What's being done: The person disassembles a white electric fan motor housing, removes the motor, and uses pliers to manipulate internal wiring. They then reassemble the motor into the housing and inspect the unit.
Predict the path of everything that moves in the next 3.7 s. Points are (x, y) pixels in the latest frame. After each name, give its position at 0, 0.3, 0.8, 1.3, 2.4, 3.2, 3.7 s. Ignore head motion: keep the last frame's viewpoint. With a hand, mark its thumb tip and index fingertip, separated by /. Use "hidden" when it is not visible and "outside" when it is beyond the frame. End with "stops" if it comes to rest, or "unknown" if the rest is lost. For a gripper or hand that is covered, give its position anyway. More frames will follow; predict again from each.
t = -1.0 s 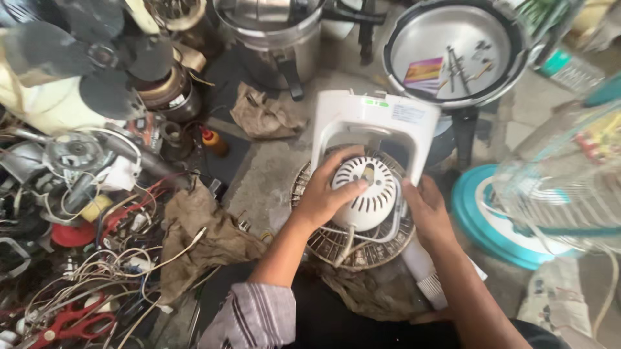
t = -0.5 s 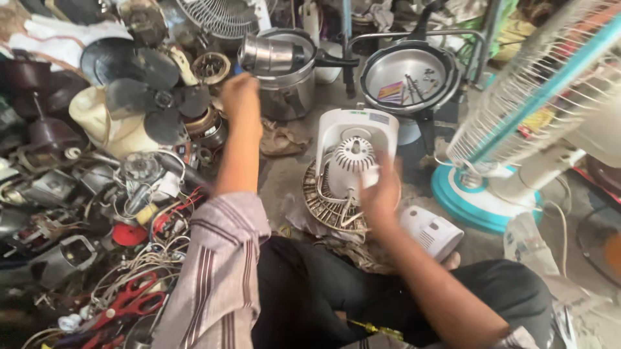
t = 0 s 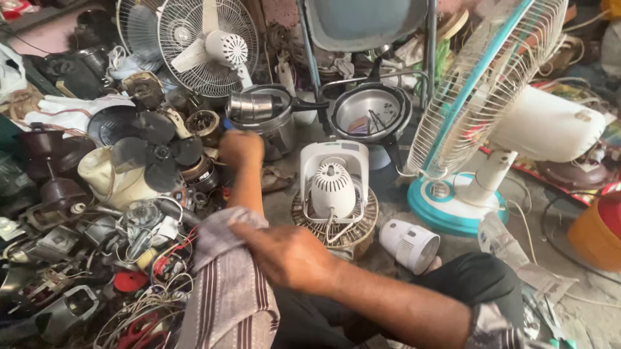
white electric fan with wire grille and base: (333, 194) (333, 194) (333, 194) (333, 194) (333, 185) (326, 156) (322, 156)
left hand: (250, 138)/(239, 134) (239, 146)/(231, 144) (399, 273)/(433, 272) (424, 330)/(428, 309) (308, 179)/(305, 177) (311, 174)/(295, 160) (316, 181)/(293, 166)
right hand: (252, 253)/(233, 220) (290, 336)/(259, 322) (328, 127)/(329, 118) (381, 240)/(385, 240) (371, 177)/(374, 177) (365, 164)/(374, 155) (360, 169)/(373, 157)

